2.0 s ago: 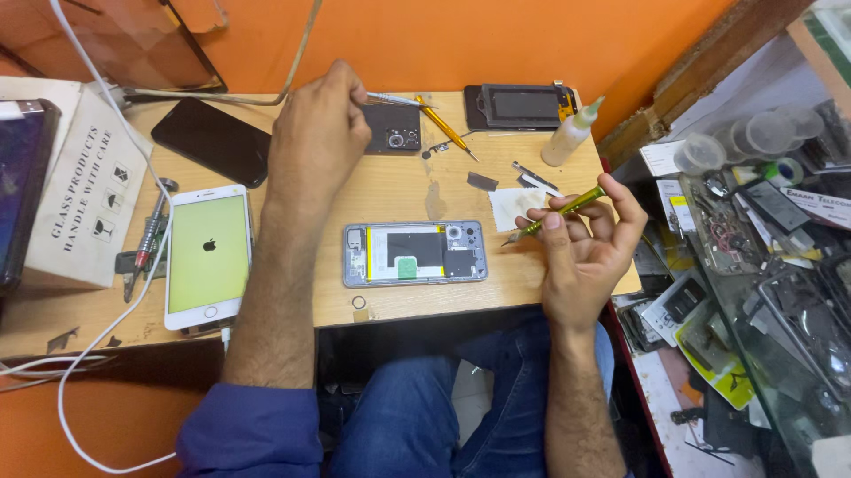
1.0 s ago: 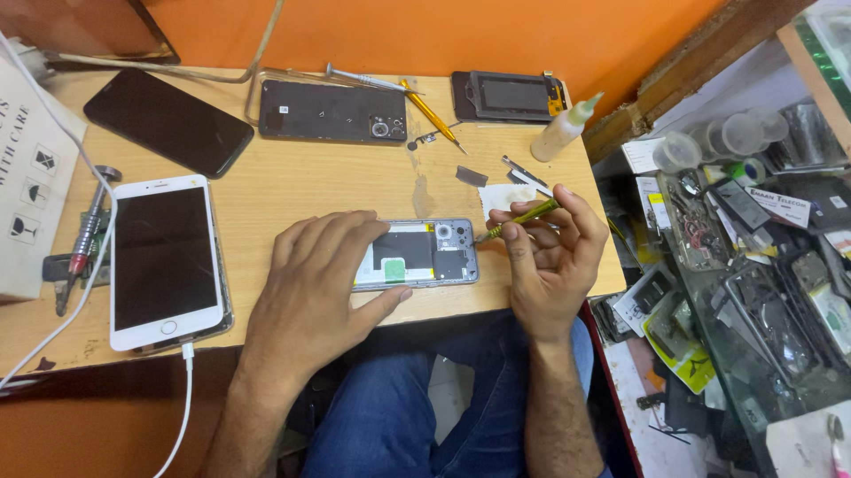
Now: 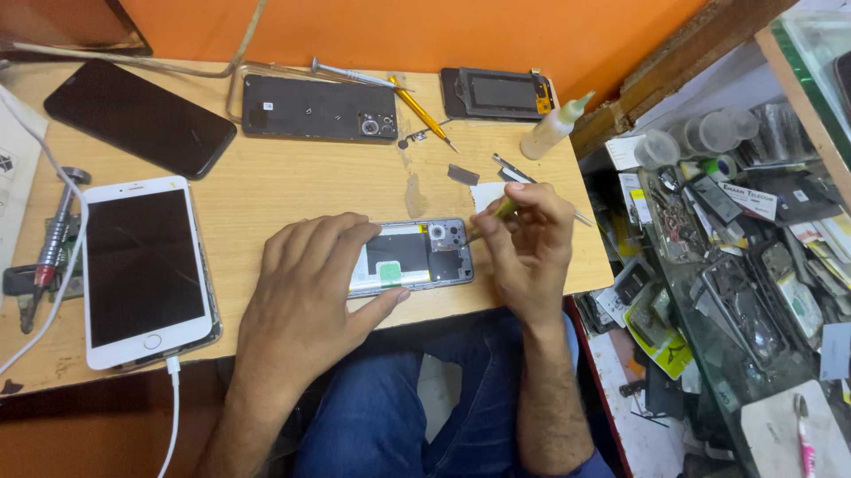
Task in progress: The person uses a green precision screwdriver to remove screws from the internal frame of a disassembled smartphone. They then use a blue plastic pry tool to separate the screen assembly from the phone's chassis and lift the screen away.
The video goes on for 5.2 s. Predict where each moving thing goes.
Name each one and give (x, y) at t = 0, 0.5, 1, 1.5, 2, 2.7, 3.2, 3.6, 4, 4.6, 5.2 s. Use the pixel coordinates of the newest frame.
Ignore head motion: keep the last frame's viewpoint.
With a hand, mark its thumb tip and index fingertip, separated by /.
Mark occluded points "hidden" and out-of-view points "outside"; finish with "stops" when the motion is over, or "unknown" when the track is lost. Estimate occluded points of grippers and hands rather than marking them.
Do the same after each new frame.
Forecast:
green precision screwdriver: (497, 216) (504, 211) (502, 209) (499, 205) (493, 210) (527, 201) (543, 198) (543, 199) (544, 204) (547, 204) (534, 193)
left hand: (401, 301)/(367, 232) (406, 300)/(372, 233) (405, 300)/(370, 228) (405, 297)/(372, 227) (403, 298)/(374, 229) (452, 256)/(448, 232) (482, 224)/(471, 220) (467, 235)/(464, 225) (445, 187)/(446, 149) (330, 102)/(322, 75) (161, 378)/(125, 396)
right hand: (482, 216)/(515, 181) (502, 209)/(528, 184) (489, 207)/(523, 171) (479, 213)/(513, 177) (473, 239)/(514, 186) (508, 209)/(571, 160) (521, 204)/(590, 162) (523, 205)/(591, 164) (529, 206)/(595, 171) (530, 207)/(597, 169) (514, 199)/(583, 163)

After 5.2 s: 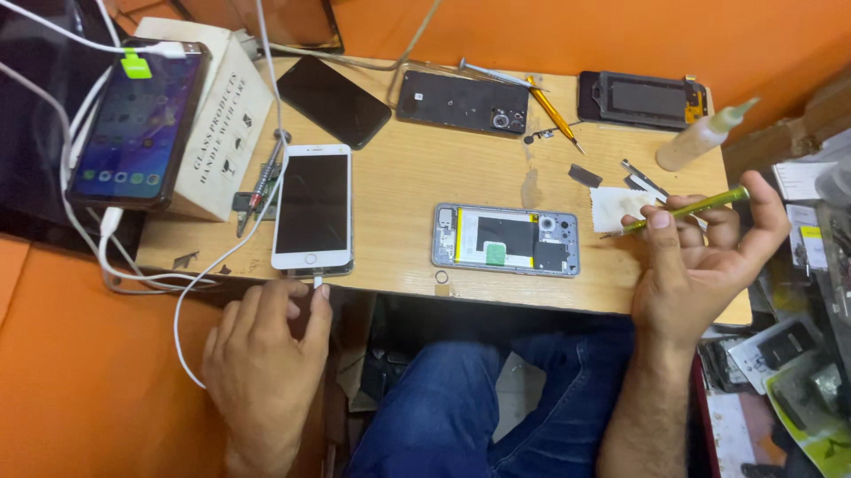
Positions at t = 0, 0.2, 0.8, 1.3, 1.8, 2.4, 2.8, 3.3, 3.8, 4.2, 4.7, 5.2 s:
green precision screwdriver: (678, 212) (683, 214) (643, 228) (633, 225) (611, 225) (608, 217) (611, 222) (613, 223) (617, 225) (623, 218) (674, 224) (608, 240)
left hand: (321, 292)/(298, 297) (317, 288)/(303, 297) (324, 280)/(317, 278) (497, 286)/(491, 226) (499, 286)/(490, 233) (496, 285)/(487, 231) (500, 283)/(489, 230) (497, 280)/(490, 230) (501, 284)/(488, 235) (503, 284)/(494, 233) (602, 260)/(590, 240) (516, 116)/(507, 114)
right hand: (652, 215)/(748, 188) (657, 220)/(751, 192) (615, 239)/(692, 199) (613, 235)/(680, 191) (611, 233)/(635, 195) (619, 219)/(633, 188) (618, 219)/(628, 185) (617, 224)/(628, 183) (618, 224)/(633, 183) (595, 235)/(650, 190) (644, 229)/(736, 188) (577, 258)/(631, 206)

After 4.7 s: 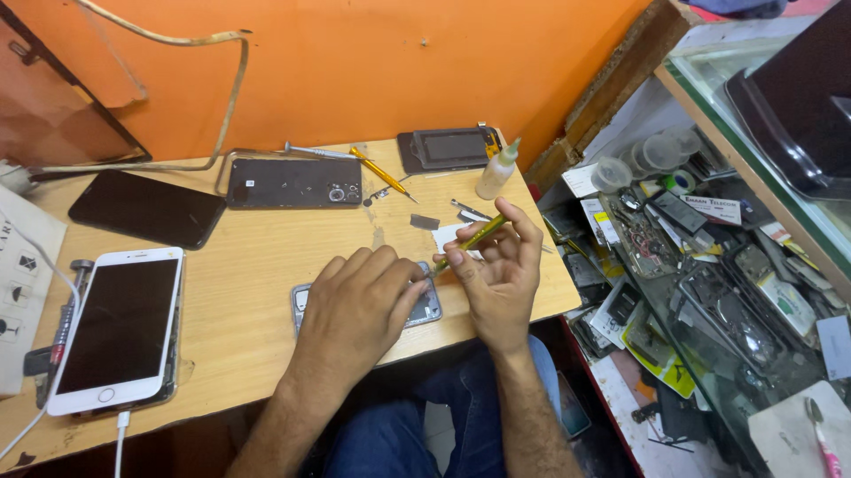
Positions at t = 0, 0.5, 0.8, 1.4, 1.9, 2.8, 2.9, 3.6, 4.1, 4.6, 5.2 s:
green precision screwdriver: (472, 242) (429, 273) (425, 279) (412, 298) (406, 291) (401, 301) (406, 296) (402, 295) (442, 268) (452, 265) (440, 283)
left hand: (428, 292)/(413, 278) (319, 187)/(311, 188) (315, 188)/(310, 182) (347, 324)/(328, 281) (357, 349)/(338, 298) (357, 346)/(335, 296) (357, 346)/(335, 296) (354, 344)/(330, 289) (403, 325)/(387, 302) (316, 199)/(308, 195) (289, 187)/(286, 177)
right hand: (453, 253)/(500, 202) (413, 295)/(432, 240) (415, 300)/(428, 245) (413, 310)/(413, 271) (404, 294)/(410, 265) (407, 298)/(403, 272) (399, 299)/(408, 268) (401, 301)/(396, 269) (431, 276)/(474, 226) (437, 279)/(461, 229) (438, 295)/(446, 256)

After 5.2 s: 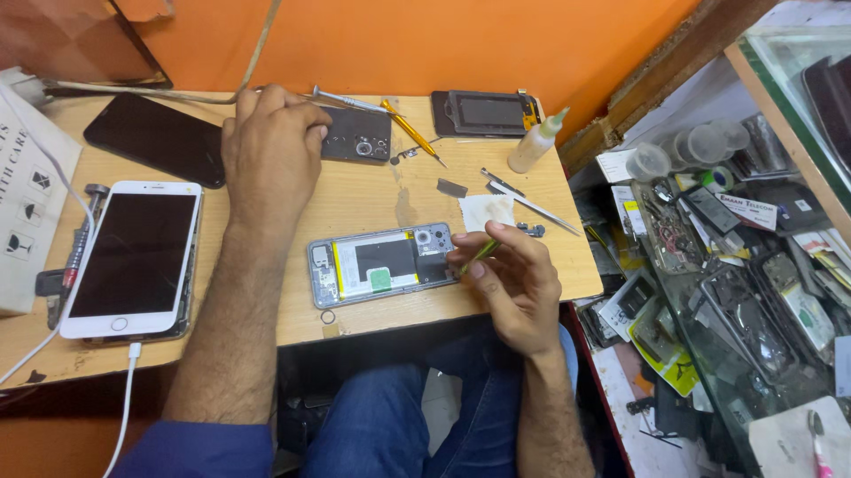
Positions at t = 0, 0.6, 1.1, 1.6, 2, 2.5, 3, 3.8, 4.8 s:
green precision screwdriver: (479, 258) (476, 257) (475, 265) (467, 266) (484, 247) (520, 237) (540, 230) (554, 228) (549, 228)
left hand: (327, 134)/(325, 123) (392, 297)/(382, 244) (396, 305)/(384, 256) (394, 305)/(378, 254) (393, 308)/(377, 256) (436, 290)/(435, 275) (467, 281)/(459, 283) (453, 272)/(445, 275) (331, 125)/(324, 121)
right hand: (473, 270)/(491, 229) (478, 259)/(483, 225) (483, 263)/(485, 232) (480, 261)/(484, 231) (481, 267)/(499, 224) (515, 236)/(563, 196) (538, 221)/(586, 188) (553, 217)/(600, 189) (551, 218)/(599, 189)

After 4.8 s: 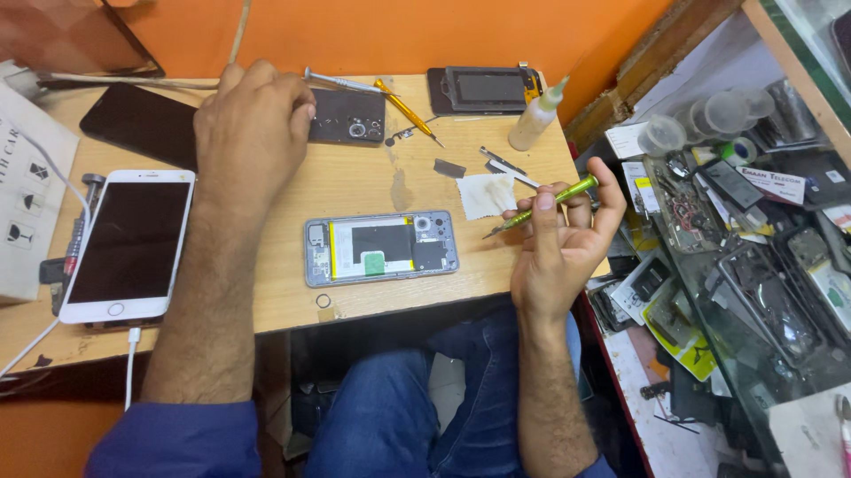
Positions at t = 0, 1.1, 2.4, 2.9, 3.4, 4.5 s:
green precision screwdriver: (543, 206) (397, 245) (358, 247) hidden hidden (389, 233)
left hand: (312, 108)/(304, 104) (342, 297)/(331, 229) (341, 292)/(331, 233) (243, 323)/(233, 281) (132, 348)/(121, 318) (334, 279)/(325, 266)
right hand: (543, 195)/(594, 163) (391, 269)/(424, 209) (355, 260)/(357, 218) (251, 285)/(229, 250) (96, 306)/(18, 288) (384, 242)/(422, 194)

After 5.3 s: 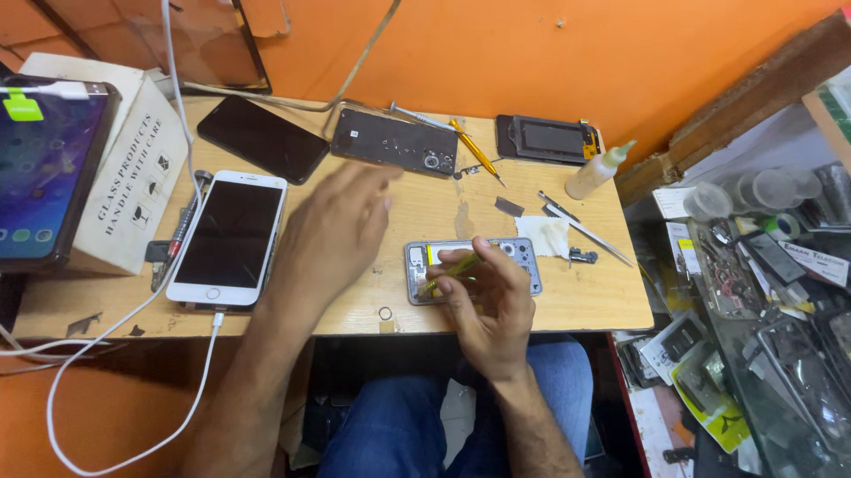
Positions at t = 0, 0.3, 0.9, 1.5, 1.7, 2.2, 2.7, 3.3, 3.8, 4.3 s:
green precision screwdriver: (453, 270) (439, 264) (428, 266) (421, 267) (423, 267) (422, 268) (464, 250) (450, 254) (435, 263) (430, 257)
left hand: (385, 205)/(389, 178) (384, 279)/(395, 249) (379, 278)/(383, 251) (379, 285)/(394, 248) (387, 283)/(396, 246) (379, 281)/(395, 245) (399, 283)/(392, 268) (396, 149)/(386, 150) (394, 158)/(394, 153) (403, 305)/(398, 245)
right hand: (446, 281)/(480, 239) (436, 277)/(463, 235) (433, 273)/(447, 239) (433, 264)/(444, 235) (427, 272)/(442, 240) (415, 284)/(438, 243) (459, 256)/(509, 217) (441, 265)/(472, 224) (433, 273)/(453, 239) (432, 269)/(449, 232)

